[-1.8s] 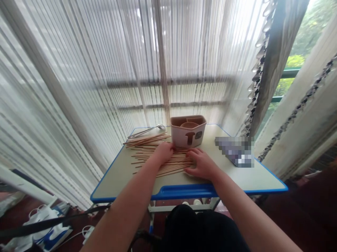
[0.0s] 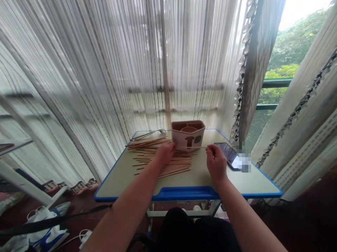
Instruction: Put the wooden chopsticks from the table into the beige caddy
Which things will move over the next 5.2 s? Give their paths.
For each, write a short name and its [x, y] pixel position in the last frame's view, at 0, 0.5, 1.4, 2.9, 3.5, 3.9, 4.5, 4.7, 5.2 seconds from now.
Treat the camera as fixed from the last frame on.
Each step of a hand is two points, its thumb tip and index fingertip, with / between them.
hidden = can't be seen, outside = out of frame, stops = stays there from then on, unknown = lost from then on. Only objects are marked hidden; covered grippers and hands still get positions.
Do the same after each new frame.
wooden chopstick: [190, 148] [183, 143] [195, 134] [180, 116] [178, 126] [175, 127] [176, 126] [177, 126] [180, 126]
left hand: [175, 149]/[177, 147] [168, 137]/[169, 138] [175, 139]/[174, 142] [174, 143]/[172, 136] [174, 144]/[173, 137] [174, 144]/[173, 138] [173, 144]/[172, 138] [172, 146]/[172, 146] [171, 152]/[172, 151]
right hand: [209, 149]/[208, 147] [201, 152]/[200, 151] [195, 149]/[194, 148] [176, 119]/[178, 125] [175, 119]/[178, 124] [174, 116]/[175, 120] [173, 115]/[170, 112] [174, 115]/[172, 113] [176, 130]/[177, 130]

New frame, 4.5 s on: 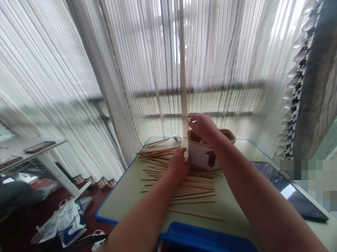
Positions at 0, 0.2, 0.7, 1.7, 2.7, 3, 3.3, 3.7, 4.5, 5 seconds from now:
wooden chopstick: [194, 136] [195, 135] [199, 135] [208, 135] [208, 135] [208, 135] [208, 135] [208, 135] hidden hidden
wooden chopstick: hidden hidden hidden [200, 155] [201, 140] [201, 151] [210, 154] [218, 115] [210, 121] [209, 128]
left hand: [189, 158]/[188, 150] [188, 160]/[188, 159] [187, 168]/[188, 166] [179, 157]/[180, 159] [181, 155]/[185, 159] [180, 154]/[185, 158] [180, 152]/[183, 148] [179, 151]/[182, 150] [180, 152]/[182, 154] [180, 152]/[182, 154]
right hand: [191, 122]/[187, 118] [192, 121]/[190, 120] [195, 142]/[195, 142] unknown

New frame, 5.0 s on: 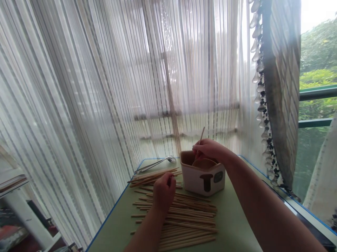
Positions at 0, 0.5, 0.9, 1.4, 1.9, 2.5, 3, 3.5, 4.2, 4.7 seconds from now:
wooden chopstick: [199, 148] [198, 154] [199, 153] [198, 155] [195, 156] [195, 156] [195, 156] [195, 156] hidden hidden
wooden chopstick: hidden hidden hidden hidden hidden [191, 193] [192, 195] [196, 183] [196, 173] [202, 173]
left hand: [172, 177]/[175, 179] [171, 177]/[174, 179] [182, 197]/[185, 193] [184, 199]/[186, 197] [184, 196]/[182, 194] [185, 195]/[183, 192] [182, 192]/[182, 191] [176, 183]/[178, 184] [174, 181]/[178, 181] [175, 184]/[176, 177]
right hand: [192, 148]/[195, 153] [197, 143]/[198, 143] [202, 142]/[202, 141] [197, 143]/[196, 143] [191, 148]/[191, 146] [199, 194]/[197, 194] [196, 198]/[199, 202] [206, 177]/[205, 179] [198, 179]/[198, 176] [213, 165]/[210, 166]

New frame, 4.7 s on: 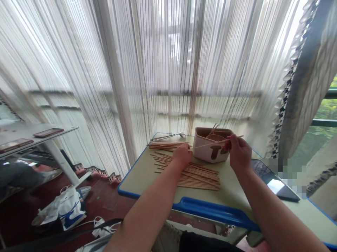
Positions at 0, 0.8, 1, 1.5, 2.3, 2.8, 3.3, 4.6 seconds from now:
wooden chopstick: [216, 143] [216, 123] [214, 127] [215, 129] hidden hidden hidden hidden
wooden chopstick: hidden hidden hidden hidden hidden [194, 136] [197, 132] [214, 129]
left hand: [190, 150]/[190, 146] [196, 157]/[196, 158] [197, 157]/[197, 158] [199, 168]/[200, 166] [198, 149]/[199, 149] [191, 142]/[192, 139] [192, 142]/[190, 147] [197, 163]/[195, 160]
right hand: [230, 135]/[226, 138] [222, 108]/[223, 114] [220, 116]/[222, 120] [216, 116]/[220, 119] [211, 132]/[210, 130] [202, 133]/[201, 136] [206, 114]/[206, 119] [216, 118]/[216, 116]

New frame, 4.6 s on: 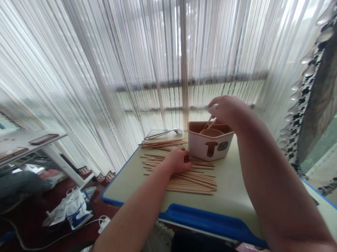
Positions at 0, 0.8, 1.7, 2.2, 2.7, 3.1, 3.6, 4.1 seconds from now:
left hand: [190, 163]/[188, 160] [188, 160]/[189, 158] [189, 156]/[189, 156] [188, 160]/[192, 159] stops
right hand: [208, 111]/[208, 108] [203, 110]/[206, 109] [213, 102]/[216, 104] [220, 100]/[222, 102] [222, 99]/[226, 101] [222, 99]/[226, 102] [221, 99]/[226, 102] [218, 101]/[219, 104]

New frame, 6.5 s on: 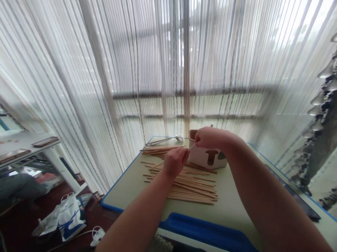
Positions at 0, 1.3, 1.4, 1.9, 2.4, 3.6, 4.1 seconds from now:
wooden chopstick: [192, 147] [205, 132] [206, 125] [216, 122] [212, 125] [217, 123] [221, 124]
left hand: [188, 154]/[188, 153] [190, 160]/[188, 164] [190, 160]/[188, 164] [190, 160]/[187, 165] [189, 160]/[187, 164] [189, 161]/[187, 166] [190, 161]/[187, 167]
right hand: [199, 145]/[198, 147] [228, 104]/[224, 108] [234, 101]/[228, 103] [247, 97]/[240, 99] [233, 102]/[229, 104] [247, 95]/[235, 95] [248, 94]/[237, 98]

